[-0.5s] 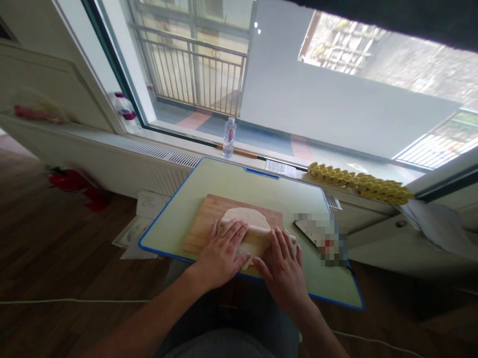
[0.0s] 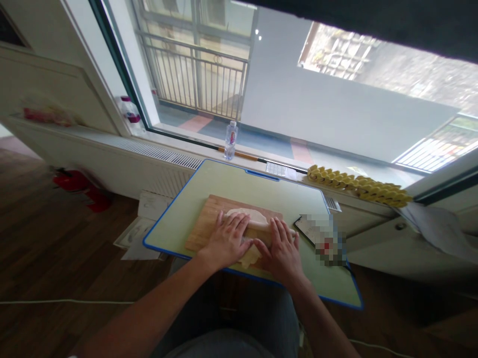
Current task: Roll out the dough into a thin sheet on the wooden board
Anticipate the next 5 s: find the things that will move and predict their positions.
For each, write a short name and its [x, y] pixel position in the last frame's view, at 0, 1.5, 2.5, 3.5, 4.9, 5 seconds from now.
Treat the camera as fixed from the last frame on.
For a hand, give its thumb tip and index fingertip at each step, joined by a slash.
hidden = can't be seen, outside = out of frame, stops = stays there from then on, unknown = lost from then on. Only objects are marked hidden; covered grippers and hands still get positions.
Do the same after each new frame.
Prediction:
right hand: [258, 239]/[270, 220] [263, 242]/[270, 222] [262, 246]/[271, 226] [260, 243]/[271, 224] [261, 244]/[271, 224] [262, 249]/[272, 228]

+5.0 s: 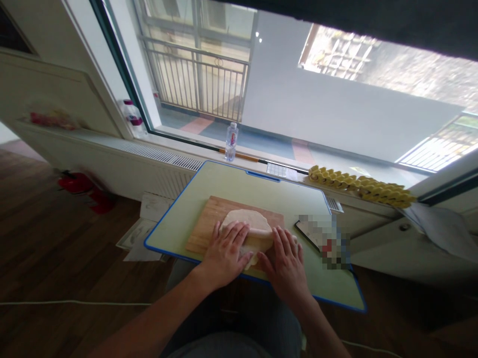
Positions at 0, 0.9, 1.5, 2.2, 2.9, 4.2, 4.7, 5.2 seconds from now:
left hand: [252, 250]/[250, 226] [253, 246]/[250, 222] [253, 247]/[250, 223] [252, 241]/[250, 218] [252, 240]/[250, 219] [253, 244]/[250, 220] [252, 256]/[251, 230] [252, 256]/[251, 231]
right hand: [263, 250]/[273, 229] [261, 246]/[273, 226] [262, 248]/[273, 226] [261, 241]/[272, 222] [262, 238]/[272, 221] [264, 237]/[272, 220] [264, 249]/[273, 229] [263, 251]/[274, 230]

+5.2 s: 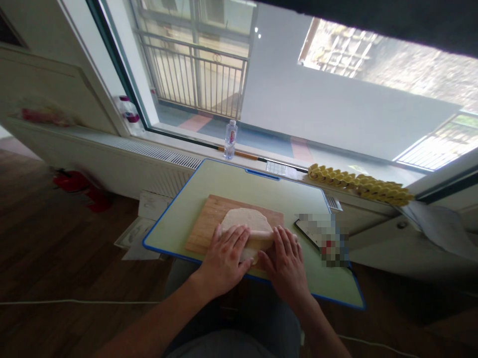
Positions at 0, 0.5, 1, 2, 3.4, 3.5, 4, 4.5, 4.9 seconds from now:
left hand: [252, 256]/[251, 230] [252, 250]/[251, 227] [253, 245]/[251, 222] [253, 251]/[251, 227] [255, 258]/[252, 230] stops
right hand: [263, 250]/[274, 228] [263, 246]/[272, 224] [262, 237]/[272, 220] [262, 247]/[273, 226] stops

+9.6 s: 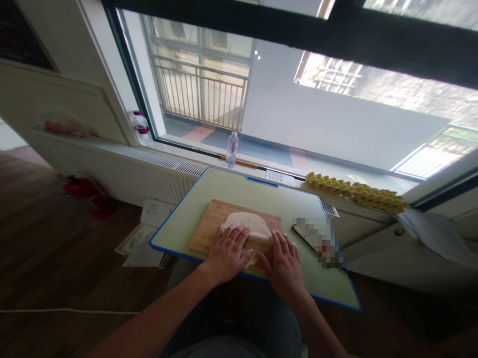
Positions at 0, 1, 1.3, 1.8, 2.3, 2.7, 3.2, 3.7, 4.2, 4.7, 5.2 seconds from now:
wooden rolling pin: [258, 237] [257, 234] [257, 236] [257, 230] [257, 238] [257, 233] [255, 232] [257, 243] [251, 217] [255, 234] [251, 233]
left hand: [253, 250]/[251, 230] [252, 245]/[251, 225] [253, 250]/[251, 227] [255, 237]/[252, 218] [251, 253]/[250, 229] [253, 242]/[251, 222] [252, 239]/[249, 220] [255, 273]/[252, 243] [243, 218]/[244, 207] [247, 231]/[249, 219] [252, 234]/[248, 217]
right hand: [262, 252]/[272, 232] [262, 248]/[272, 230] [261, 249]/[271, 231] [263, 234]/[270, 222] [261, 254]/[271, 234] [262, 242]/[270, 226] [261, 231]/[267, 219] [265, 251]/[272, 232] [256, 222]/[260, 213] [262, 224]/[267, 215] [261, 221]/[265, 212]

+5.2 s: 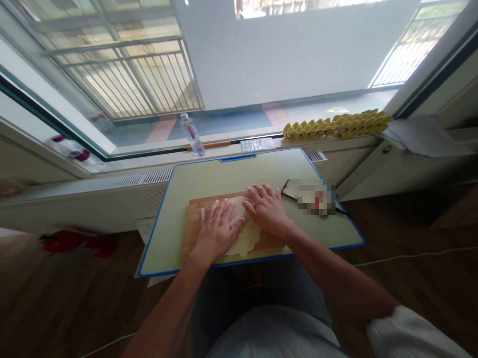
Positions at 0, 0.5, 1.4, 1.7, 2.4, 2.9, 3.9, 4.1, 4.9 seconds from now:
wooden rolling pin: [241, 218] [247, 223] [246, 219] [248, 224] [251, 227] [250, 224] [264, 231] [257, 232] [266, 241]
left hand: [241, 220]/[233, 204] [253, 233]/[242, 213] [247, 225]/[237, 209] [253, 232]/[241, 214] [257, 242]/[248, 220] [258, 241]/[246, 218] [274, 267]/[263, 237] [265, 256]/[255, 230] [262, 270]/[261, 247]
right hand: [246, 203]/[249, 190] [255, 211]/[259, 194] [248, 208]/[252, 193] [254, 214]/[259, 198] [257, 217]/[261, 199] [255, 214]/[257, 198] [271, 234]/[268, 214] [264, 232]/[261, 213] [278, 243]/[272, 232]

